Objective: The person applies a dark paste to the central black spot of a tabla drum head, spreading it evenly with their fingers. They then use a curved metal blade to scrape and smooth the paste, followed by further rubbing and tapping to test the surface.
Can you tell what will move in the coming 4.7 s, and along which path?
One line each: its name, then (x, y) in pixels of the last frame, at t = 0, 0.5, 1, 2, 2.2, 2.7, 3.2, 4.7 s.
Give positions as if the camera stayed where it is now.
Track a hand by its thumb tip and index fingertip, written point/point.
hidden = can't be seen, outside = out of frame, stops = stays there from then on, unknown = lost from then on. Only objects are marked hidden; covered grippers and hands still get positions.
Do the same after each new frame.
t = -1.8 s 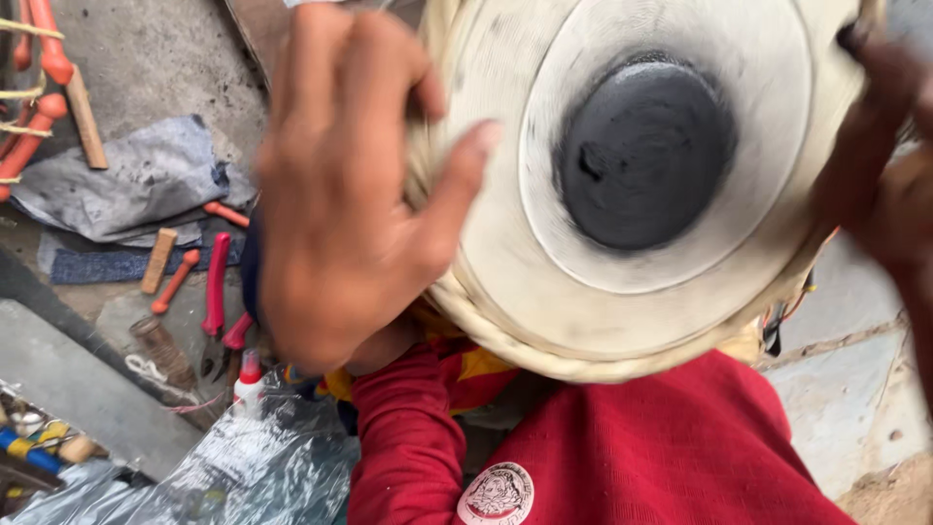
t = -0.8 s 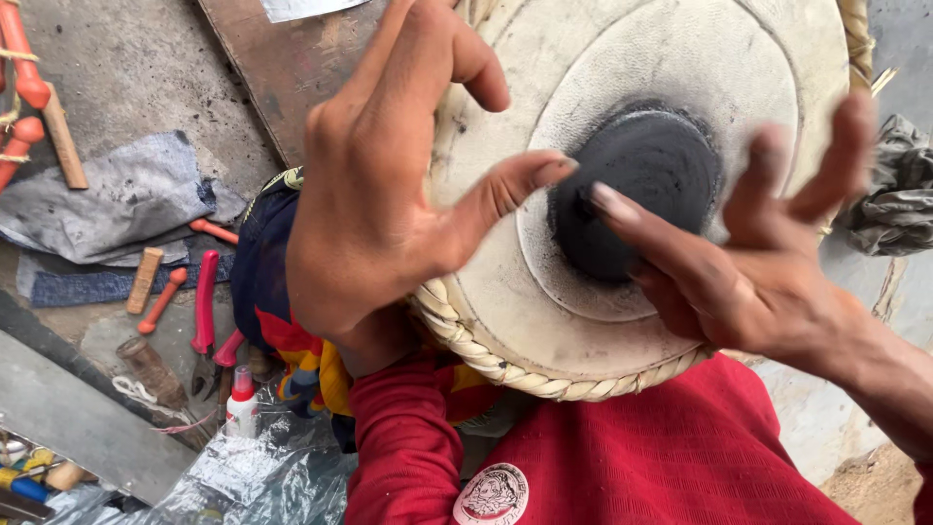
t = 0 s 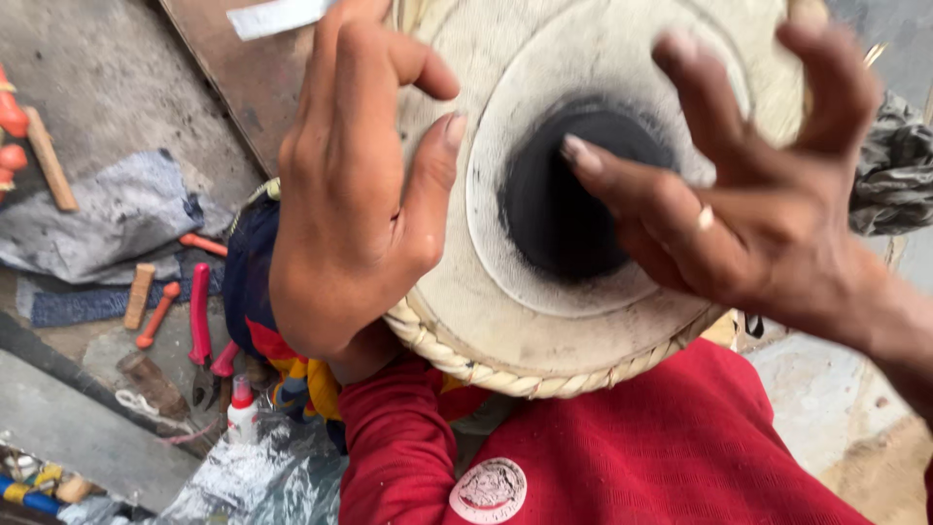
left hand: (442, 120)/(422, 85) (438, 108)/(418, 95) (439, 106)/(416, 86) (440, 115)/(413, 102) (435, 115)/(413, 102) (431, 108)/(402, 86) (420, 115)/(377, 35) (420, 128)/(401, 107)
right hand: (659, 216)/(617, 189) (607, 256)/(577, 239) (637, 266)/(617, 254) (606, 216)/(568, 192) (657, 194)/(628, 160) (578, 228)/(568, 207) (636, 278)/(614, 266) (645, 205)/(638, 177)

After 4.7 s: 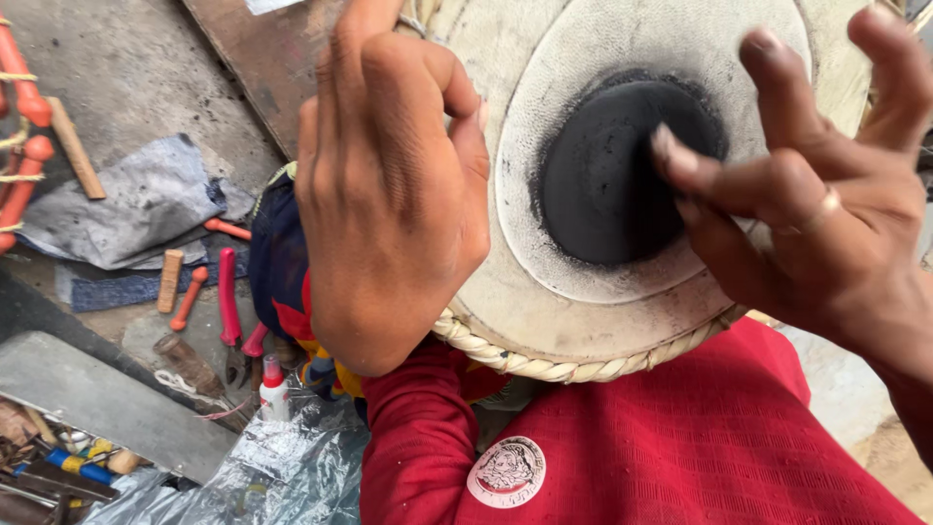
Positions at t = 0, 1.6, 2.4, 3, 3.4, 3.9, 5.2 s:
left hand: (451, 112)/(433, 92) (398, 1)/(306, 27) (486, 117)/(438, 90) (480, 112)/(434, 98) (475, 114)/(432, 97) (479, 125)/(435, 112) (497, 121)/(468, 101)

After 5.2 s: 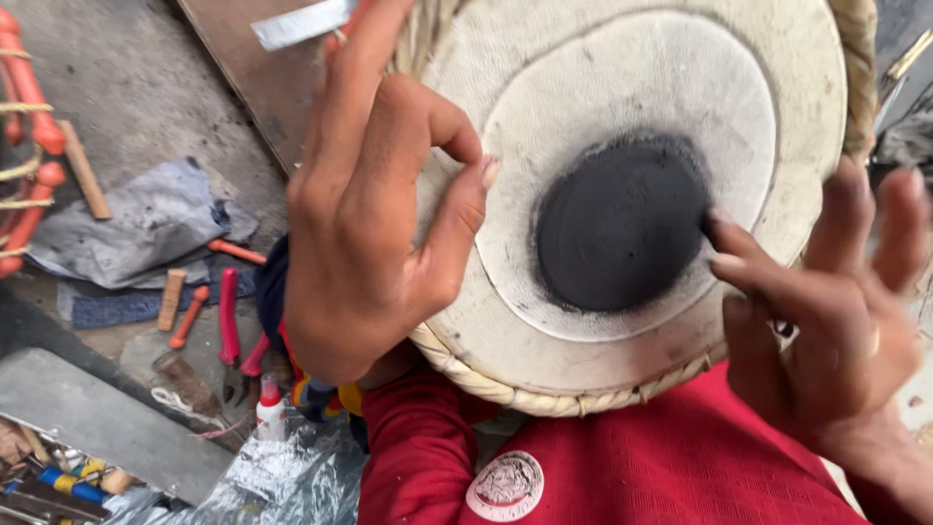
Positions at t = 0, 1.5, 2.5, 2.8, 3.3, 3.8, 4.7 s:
tabla drum with black center spot: (624, 193) (593, 184) (598, 184) (601, 185) (602, 188) stops
left hand: (486, 165)/(457, 149) (451, 151)/(396, 144) (450, 156)/(397, 159) (453, 155)/(401, 151) (451, 155)/(404, 151) (442, 172)/(402, 148) (442, 174)/(406, 147)
right hand: (719, 279)/(715, 256) (671, 204)/(635, 145) (741, 209)/(736, 168) (755, 112)/(778, 63) (766, 144)/(766, 117) (745, 187)/(703, 172) (743, 211)/(721, 170)

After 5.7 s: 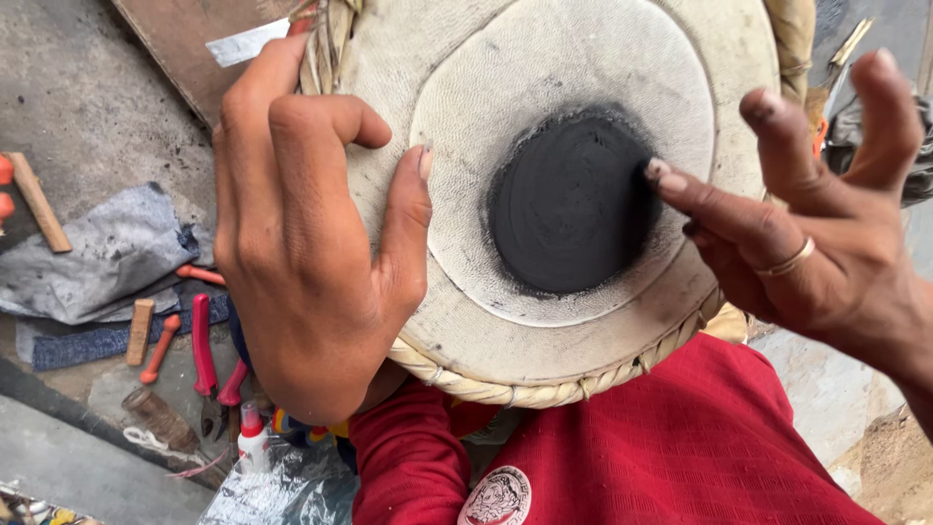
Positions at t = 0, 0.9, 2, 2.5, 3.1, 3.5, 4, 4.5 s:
tabla drum with black center spot: (566, 172) (567, 174) (564, 170) (564, 187) (586, 223) (555, 144) (523, 62) outside
left hand: (411, 159)/(363, 151) (411, 155)/(361, 143) (409, 159)/(364, 152) (338, 160)/(335, 163) (362, 212)/(379, 227) (294, 130)/(149, 111) (371, 141)/(341, 101) (474, 197)/(484, 147)
right hand: (717, 204)/(680, 184) (677, 233)/(641, 214) (659, 208)/(640, 163) (703, 447)/(673, 337) (706, 428)/(683, 367) (627, 277)/(640, 178) (648, 190)/(710, 91) (758, 54)/outside

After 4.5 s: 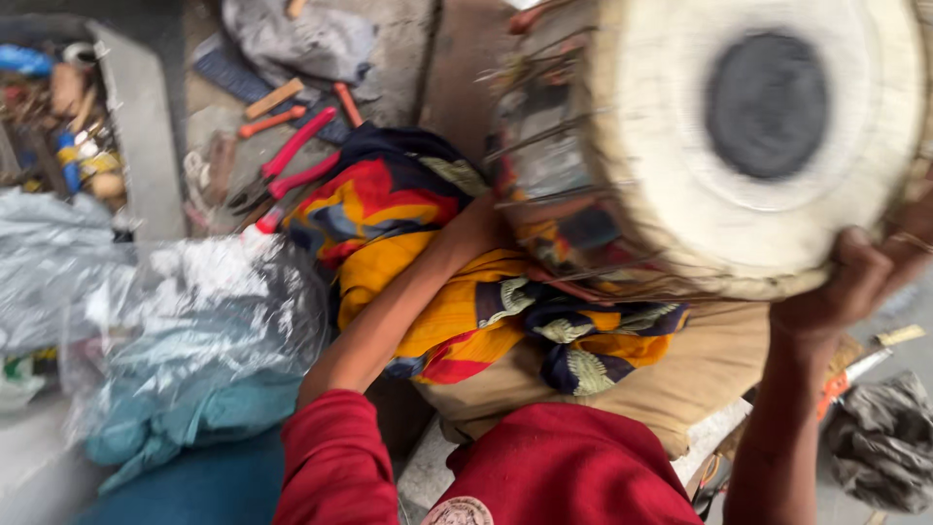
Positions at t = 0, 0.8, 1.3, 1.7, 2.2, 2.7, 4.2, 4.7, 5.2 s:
tabla drum with black center spot: (736, 114) (710, 117) (657, 104) (656, 137) (665, 173) (690, 147) (701, 168) (696, 166) (684, 155)
thin curved metal blade: outside outside outside outside outside outside outside (463, 35) (417, 101)
left hand: (552, 213)/(588, 185) (476, 91)/(496, 95) (437, 93)/(478, 80) (432, 101)/(474, 93) (453, 99)/(502, 114) (469, 97)/(512, 101) (579, 100)/(566, 73) (590, 66)/(572, 37) (492, 36)/(483, 28)
right hand: (828, 243)/(895, 214) (804, 242)/(909, 184) (734, 249)/(860, 202) (901, 65)/outside (759, 137)/(780, 106) (761, 121)/(784, 92) (764, 149)/(783, 128) (755, 149)/(772, 130) (745, 149)/(760, 132)

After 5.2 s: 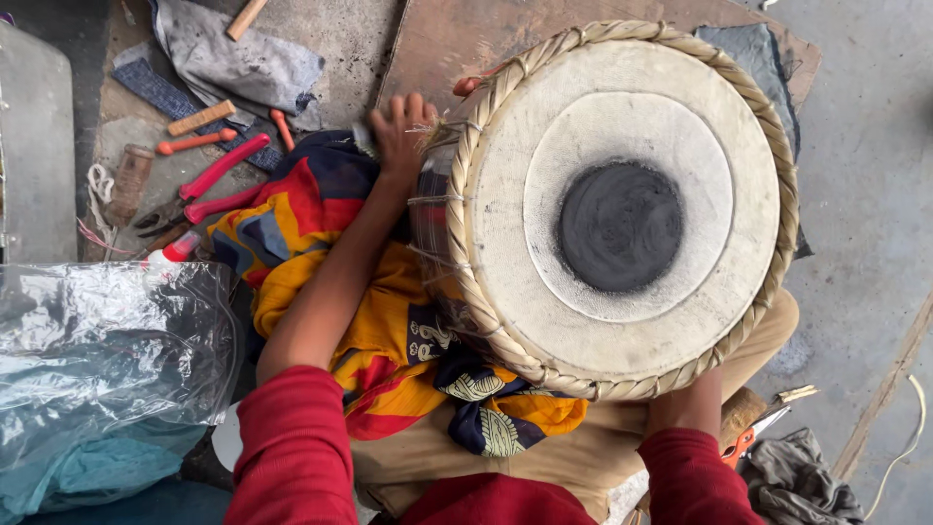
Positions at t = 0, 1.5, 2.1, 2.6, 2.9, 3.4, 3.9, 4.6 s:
thin curved metal blade: (363, 139) (636, 184) (674, 139) (643, 179) (636, 229) (626, 180) (632, 246) (635, 281)
left hand: (445, 84)/(436, 76) (530, 196)/(543, 167) (520, 214)/(549, 169) (502, 291)/(529, 230) (509, 326)/(538, 263) (521, 297)/(546, 224) (518, 353)/(557, 275) (549, 402)/(557, 328)
right hand: (675, 214)/(688, 200) (698, 205)/(703, 191) (721, 206)/(719, 171) (690, 253)/(680, 212) (723, 305)/(696, 255) (718, 238)/(660, 196) (764, 308)/(702, 258) (761, 311)/(684, 267)

